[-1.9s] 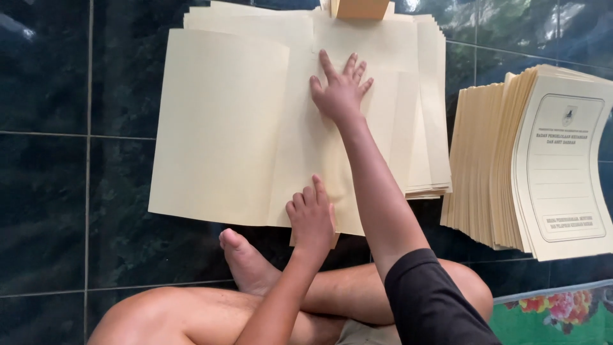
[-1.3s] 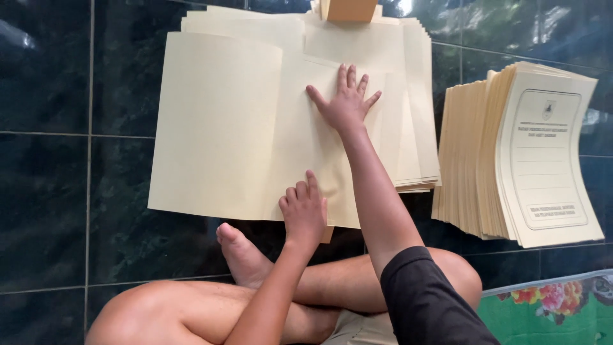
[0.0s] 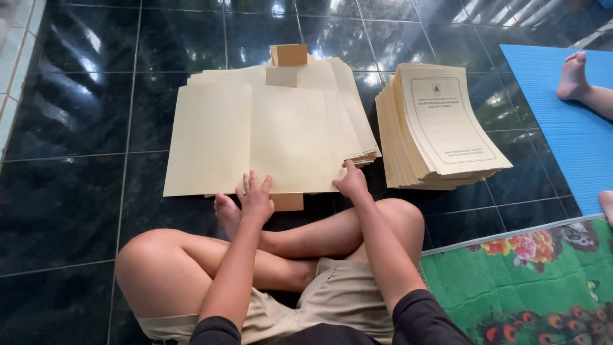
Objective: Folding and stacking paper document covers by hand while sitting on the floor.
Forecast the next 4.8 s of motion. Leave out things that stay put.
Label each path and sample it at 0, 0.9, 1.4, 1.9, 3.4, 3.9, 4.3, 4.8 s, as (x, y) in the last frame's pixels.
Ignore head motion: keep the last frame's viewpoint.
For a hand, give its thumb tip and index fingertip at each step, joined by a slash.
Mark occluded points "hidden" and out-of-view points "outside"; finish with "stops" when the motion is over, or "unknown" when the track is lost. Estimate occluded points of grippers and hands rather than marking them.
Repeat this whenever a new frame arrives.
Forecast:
cream printed paper document cover: (254, 140) (277, 115) (275, 107) (279, 113) (220, 129) stops
cream printed paper document cover: (447, 120) (447, 120) (447, 120) (447, 120) (451, 120) (416, 112) (292, 94) (290, 123)
left hand: (270, 201)/(269, 177) (283, 164)/(285, 152) (289, 161)/(290, 151) (287, 168)/(290, 156) (453, 151)/(452, 161) (392, 119)/(391, 115) (266, 136)/(262, 118) (249, 153)/(216, 126)
right hand: (333, 182)/(343, 167) (373, 131)/(372, 132) (351, 140)/(362, 139) (342, 154)/(358, 149) (465, 157)/(462, 165) (406, 141)/(411, 150) (378, 120)/(353, 122) (327, 137)/(321, 137)

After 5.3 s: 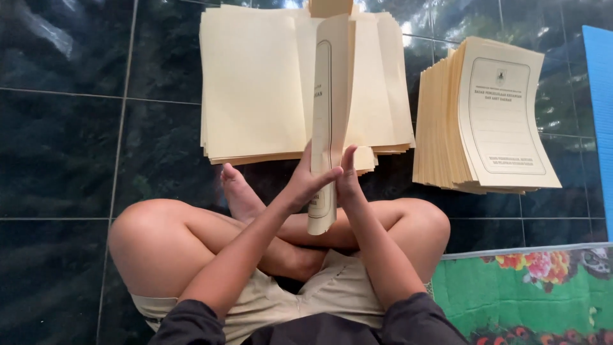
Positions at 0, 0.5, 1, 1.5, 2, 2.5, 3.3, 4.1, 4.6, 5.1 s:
cream printed paper document cover: (330, 120) (337, 121) (331, 125) (327, 119) (327, 120) (303, 115) (298, 107) (302, 97) (295, 96) (290, 96)
left hand: (348, 171)/(322, 130) (346, 179)/(317, 121) (317, 165)/(320, 129) (285, 144)/(279, 103) (282, 146)/(299, 114) (332, 175)/(325, 136) (331, 195)/(334, 144) (327, 177)/(342, 153) (337, 167)/(336, 129) (351, 184)/(338, 133)
right hand: (353, 141)/(331, 140) (325, 156)/(333, 141) (350, 153)/(353, 124) (381, 140)/(374, 124) (381, 141)/(385, 120) (376, 132)/(393, 123) (375, 134)/(387, 113) (376, 137)/(381, 126) (368, 136)/(372, 127) (367, 136)/(376, 124)

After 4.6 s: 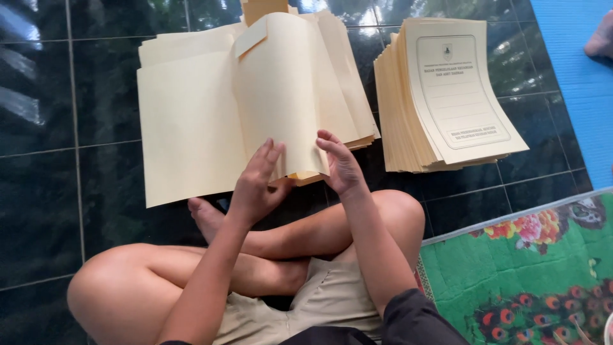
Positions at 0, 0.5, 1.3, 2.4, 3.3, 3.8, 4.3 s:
cream printed paper document cover: (239, 117) (239, 117) (236, 119) (254, 136) (254, 142) (256, 144) (258, 135)
left hand: (294, 179)/(281, 143) (311, 192)/(287, 146) (301, 185)/(286, 153) (278, 159)/(263, 133) (275, 157)/(257, 124) (277, 157)/(258, 125) (283, 159)/(266, 131)
right hand: (318, 142)/(321, 131) (316, 142)/(326, 126) (324, 150)/(337, 136) (256, 108)/(271, 88) (238, 87)/(254, 56) (239, 81)/(249, 60) (258, 98)/(262, 82)

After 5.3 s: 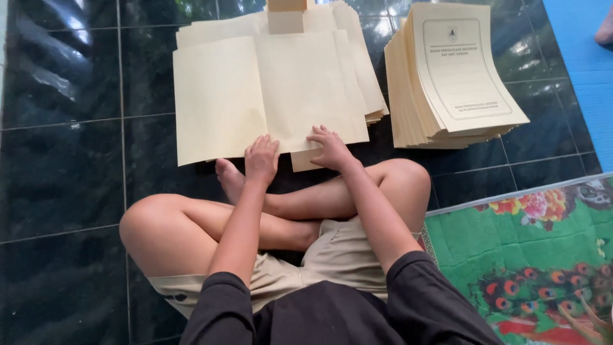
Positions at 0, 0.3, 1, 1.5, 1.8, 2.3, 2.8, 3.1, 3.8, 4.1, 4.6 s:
cream printed paper document cover: (266, 98) (271, 97) (274, 78) (279, 76) (244, 98) stops
cream printed paper document cover: (462, 69) (462, 69) (462, 69) (462, 69) (462, 69) (462, 69) (459, 89) (360, 84) (302, 103) (293, 91) (286, 82)
left hand: (278, 154)/(278, 141) (279, 151)/(280, 141) (290, 139)/(293, 127) (302, 140)/(297, 127) (331, 126)/(328, 118) (464, 127)/(466, 126) (443, 104)/(448, 120) (369, 91)/(371, 86) (277, 144)/(262, 116) (269, 128)/(238, 94) (287, 127)/(279, 117)
right hand: (312, 162)/(305, 139) (313, 150)/(315, 137) (315, 123)/(319, 118) (318, 125)/(323, 116) (363, 102)/(369, 96) (488, 131)/(495, 142) (465, 113)/(479, 113) (391, 117)/(394, 112) (336, 123)/(336, 109) (326, 110)/(320, 103) (285, 135)/(290, 108)

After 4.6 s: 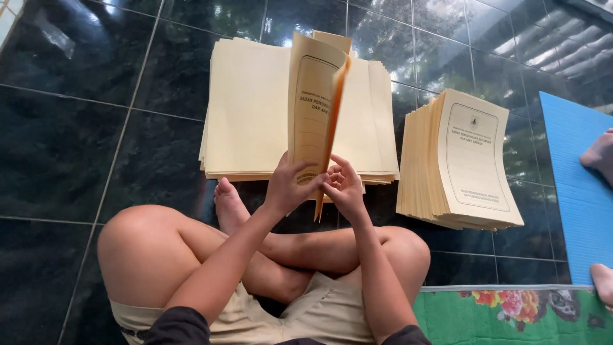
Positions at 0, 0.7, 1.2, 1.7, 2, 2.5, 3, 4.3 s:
cream printed paper document cover: (318, 120) (323, 131) (283, 143) (274, 139) (270, 145) (265, 143) (265, 130) (272, 149)
left hand: (326, 179)/(319, 164) (278, 148)/(278, 121) (261, 147)/(242, 120) (317, 238)/(321, 194) (315, 223)/(327, 184) (318, 207)/(320, 177) (328, 199)/(331, 169) (327, 199)/(320, 179)
right hand: (315, 182)/(328, 155) (366, 165)/(365, 162) (340, 173)/(358, 162) (365, 169)/(365, 164) (370, 168)/(368, 161) (354, 172)/(354, 169) (364, 169)/(365, 161) (342, 145)/(351, 138)

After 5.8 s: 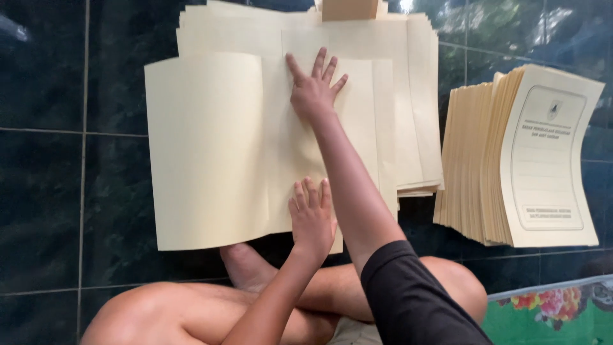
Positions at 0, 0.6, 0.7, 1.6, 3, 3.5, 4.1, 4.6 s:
cream printed paper document cover: (268, 149) (270, 147) (273, 143) (270, 142) (311, 114) (318, 121) stops
cream printed paper document cover: (550, 156) (550, 156) (550, 156) (550, 156) (550, 156) (550, 156) (538, 191) (540, 193)
left hand: (334, 219)/(322, 181) (332, 226)/(323, 187) (333, 229)/(325, 190) (306, 274)/(309, 219) (364, 237)/(353, 200) (372, 237)/(359, 215) (530, 265)/(513, 267) (526, 248)/(514, 250)
right hand: (303, 84)/(291, 55) (325, 101)/(349, 82) (337, 114)/(360, 95) (366, 222)/(370, 214) (428, 193)/(433, 181) (454, 212)/(460, 203) (528, 263)/(516, 274) (526, 266)/(519, 276)

